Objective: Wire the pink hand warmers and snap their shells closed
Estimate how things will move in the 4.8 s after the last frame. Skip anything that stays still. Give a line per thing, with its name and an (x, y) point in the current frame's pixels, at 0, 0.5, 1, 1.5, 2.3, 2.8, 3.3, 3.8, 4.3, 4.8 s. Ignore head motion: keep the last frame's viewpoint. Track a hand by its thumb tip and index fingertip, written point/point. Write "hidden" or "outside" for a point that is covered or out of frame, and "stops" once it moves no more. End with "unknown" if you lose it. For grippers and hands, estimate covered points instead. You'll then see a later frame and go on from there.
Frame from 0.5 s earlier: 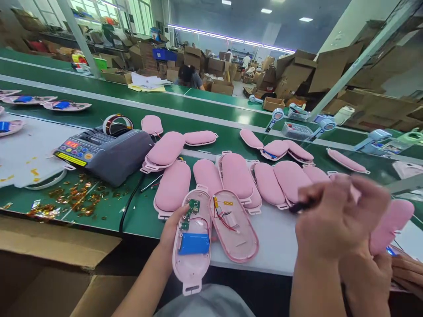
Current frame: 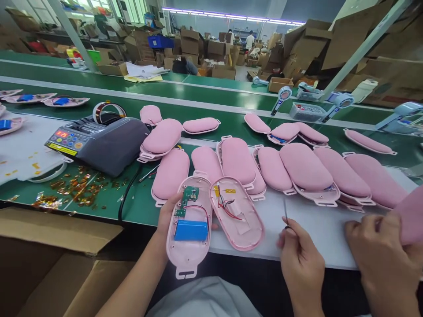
black-handled screwdriver: (288, 229) (269, 225) (246, 219) (232, 216) (228, 213) (268, 222) (301, 229) (282, 211) stops
left hand: (186, 194)/(205, 202) (190, 190)/(211, 198) (192, 188)/(215, 198) (191, 187)/(218, 199) (194, 190)/(208, 199) (193, 188)/(219, 200) (195, 187)/(216, 194) (196, 191)/(213, 204) (193, 187)/(209, 185) (194, 189)/(213, 191)

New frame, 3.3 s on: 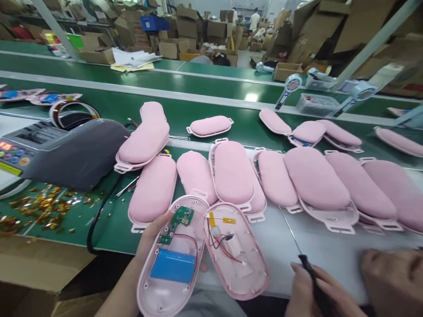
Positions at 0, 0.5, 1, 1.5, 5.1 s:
pink hand warmer: (202, 253) (199, 258) (193, 256) (183, 265) (190, 274)
black-handled screwdriver: (309, 271) (286, 238) stops
left hand: (177, 212)/(203, 221) (178, 216)/(199, 233) (171, 215)/(193, 210) (168, 224)/(196, 225) (181, 244)/(194, 225)
right hand: (293, 276)/(311, 281) (256, 256)/(258, 242) (227, 257)/(225, 259) (197, 245)/(184, 249) (184, 234)/(193, 237)

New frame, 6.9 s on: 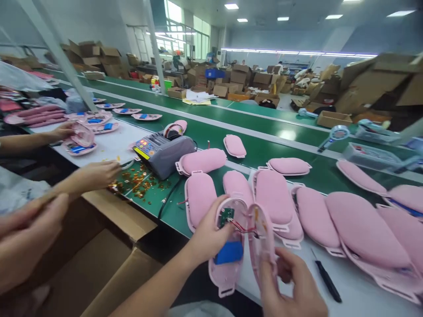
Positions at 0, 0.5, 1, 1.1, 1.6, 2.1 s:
pink hand warmer: (245, 245) (242, 239) (243, 233) (240, 236) (241, 235) (243, 234)
left hand: (237, 222)/(232, 195) (231, 212)/(246, 203) (232, 214)/(246, 208) (232, 213)/(246, 211) (238, 215)/(246, 202) (246, 216)/(243, 194)
right hand: (261, 253)/(272, 251) (253, 250)/(259, 238) (254, 244)/(259, 227) (249, 242)/(254, 227) (252, 228)/(255, 216) (258, 226)/(257, 211)

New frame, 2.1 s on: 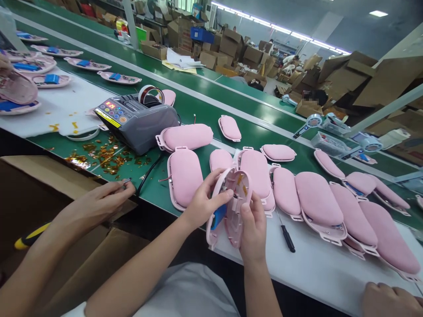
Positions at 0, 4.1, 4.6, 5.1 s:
pink hand warmer: (228, 207) hidden hidden (238, 234)

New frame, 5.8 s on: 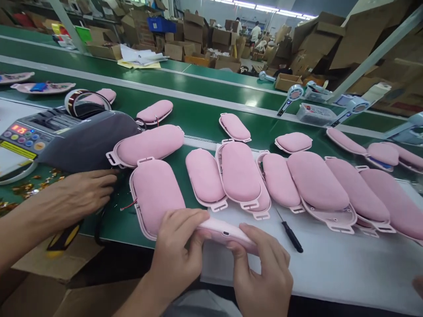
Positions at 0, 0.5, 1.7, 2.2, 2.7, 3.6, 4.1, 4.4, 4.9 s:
pink hand warmer: (221, 232) (219, 235) (220, 122) stops
pink hand warmer: (235, 127) (235, 127) (237, 127) (231, 162) (218, 237) (215, 233) (208, 233) (213, 231) (217, 239)
left hand: (202, 225)/(210, 217) (207, 236)/(214, 224) (203, 81)/(201, 78) unknown
right hand: (236, 238)/(241, 227) (233, 240)/(229, 228) (239, 95)/(245, 94) unknown

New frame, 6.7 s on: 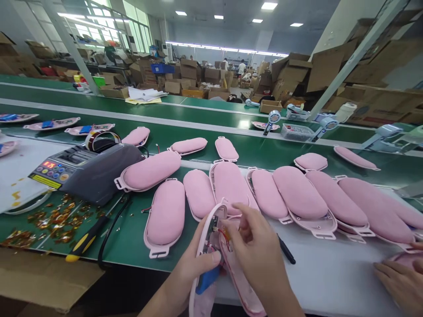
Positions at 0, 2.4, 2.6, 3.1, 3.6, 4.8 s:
black-handled screwdriver: (286, 249) (282, 245) (289, 246) (263, 257) (242, 262) (276, 243)
right hand: (232, 221)/(231, 204) (283, 234)/(285, 243) (290, 250)/(287, 252) (271, 263)/(262, 243) (234, 274)/(238, 254) (281, 261)/(274, 242)

